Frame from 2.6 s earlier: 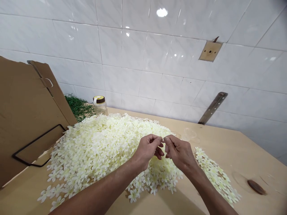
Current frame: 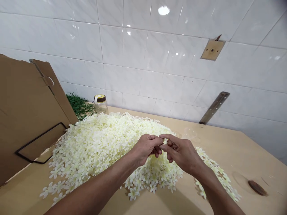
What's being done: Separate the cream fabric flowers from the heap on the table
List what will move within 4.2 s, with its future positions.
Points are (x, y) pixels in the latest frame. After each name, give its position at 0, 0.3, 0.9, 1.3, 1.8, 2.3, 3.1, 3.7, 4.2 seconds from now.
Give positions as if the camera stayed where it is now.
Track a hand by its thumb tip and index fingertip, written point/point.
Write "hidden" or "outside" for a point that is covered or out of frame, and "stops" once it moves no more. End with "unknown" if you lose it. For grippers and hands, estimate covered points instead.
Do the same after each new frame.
small stack of cream fabric flowers: (165, 142) (166, 141) (166, 140) (163, 139) (161, 142) (158, 145) (155, 142) (159, 147) (159, 148)
left hand: (166, 141)/(162, 148) (167, 141)/(164, 148) (167, 139)/(164, 144) (167, 139)/(164, 139) (163, 142)/(162, 142) (157, 143)/(157, 146) (155, 141)/(154, 145) (159, 145)/(158, 148) (159, 145)/(159, 151)
right hand: (162, 146)/(158, 139) (166, 145)/(161, 139) (166, 140)/(168, 143) (165, 136)/(165, 148) (163, 143)/(159, 144) (162, 146)/(160, 149) (158, 143)/(156, 143) (163, 147)/(160, 147) (162, 148)/(160, 150)

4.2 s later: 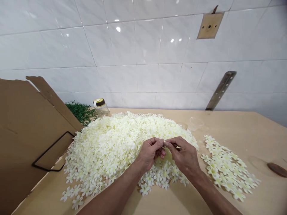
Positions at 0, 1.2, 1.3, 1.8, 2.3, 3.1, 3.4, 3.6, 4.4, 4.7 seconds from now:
right hand: (167, 142)/(166, 144) (168, 139)/(167, 144) (167, 140)/(166, 143) (168, 140)/(169, 147) (167, 142)/(166, 140) (168, 140)/(171, 148) (168, 140)/(168, 143) (168, 142)/(166, 140) stops

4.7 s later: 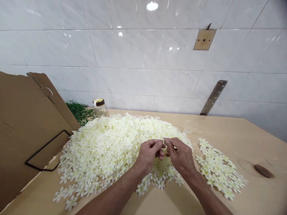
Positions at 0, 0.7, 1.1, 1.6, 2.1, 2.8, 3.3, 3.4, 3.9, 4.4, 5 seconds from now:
left hand: (165, 143)/(165, 146) (164, 143)/(165, 145) (165, 143)/(165, 145) (164, 142)/(164, 144) (164, 143)/(164, 145) (160, 140)/(159, 143) (159, 139)/(158, 142) (158, 139)/(157, 141) (159, 138)/(158, 142) (163, 141)/(163, 145) (163, 142)/(164, 145)
right hand: (167, 142)/(162, 141) (166, 142)/(165, 144) (166, 141)/(165, 143) (164, 142)/(164, 143) (165, 141)/(165, 146) (170, 137)/(168, 145) (170, 138)/(168, 144) (169, 139)/(168, 144) (167, 141)/(166, 140) (166, 142)/(165, 143) (167, 141)/(165, 143)

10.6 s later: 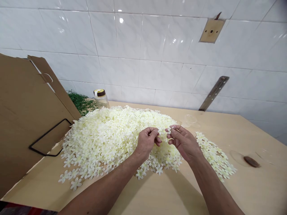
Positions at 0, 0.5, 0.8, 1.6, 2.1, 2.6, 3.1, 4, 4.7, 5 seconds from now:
left hand: (159, 129)/(159, 134) (162, 130)/(161, 135) (164, 132)/(163, 136) (164, 132)/(163, 136) (166, 133)/(166, 137) (161, 131)/(160, 134) (161, 130)/(161, 133) stops
right hand: (171, 130)/(171, 128) (170, 130)/(169, 131) (167, 131)/(165, 136) (165, 134)/(169, 142) (165, 133)/(170, 143) (163, 134)/(162, 138) (164, 134)/(164, 137) (166, 132)/(168, 139) (165, 134)/(165, 138) (165, 134)/(168, 141)

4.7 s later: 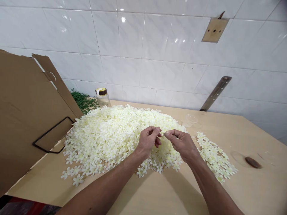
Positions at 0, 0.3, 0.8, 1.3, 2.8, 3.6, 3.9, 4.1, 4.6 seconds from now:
left hand: (161, 129)/(161, 133) (161, 128)/(161, 133) (162, 129)/(161, 135) (163, 129)/(163, 135) (164, 130)/(162, 136) (165, 130)/(163, 138) (166, 132)/(163, 138) (168, 133)/(165, 138) (164, 131)/(161, 137)
right hand: (166, 133)/(166, 137) (166, 134)/(169, 141) (167, 131)/(172, 141) (168, 131)/(174, 141) (168, 131)/(169, 141) (168, 131)/(169, 141) (167, 132)/(171, 145) (167, 132)/(170, 145) (170, 131)/(168, 133)

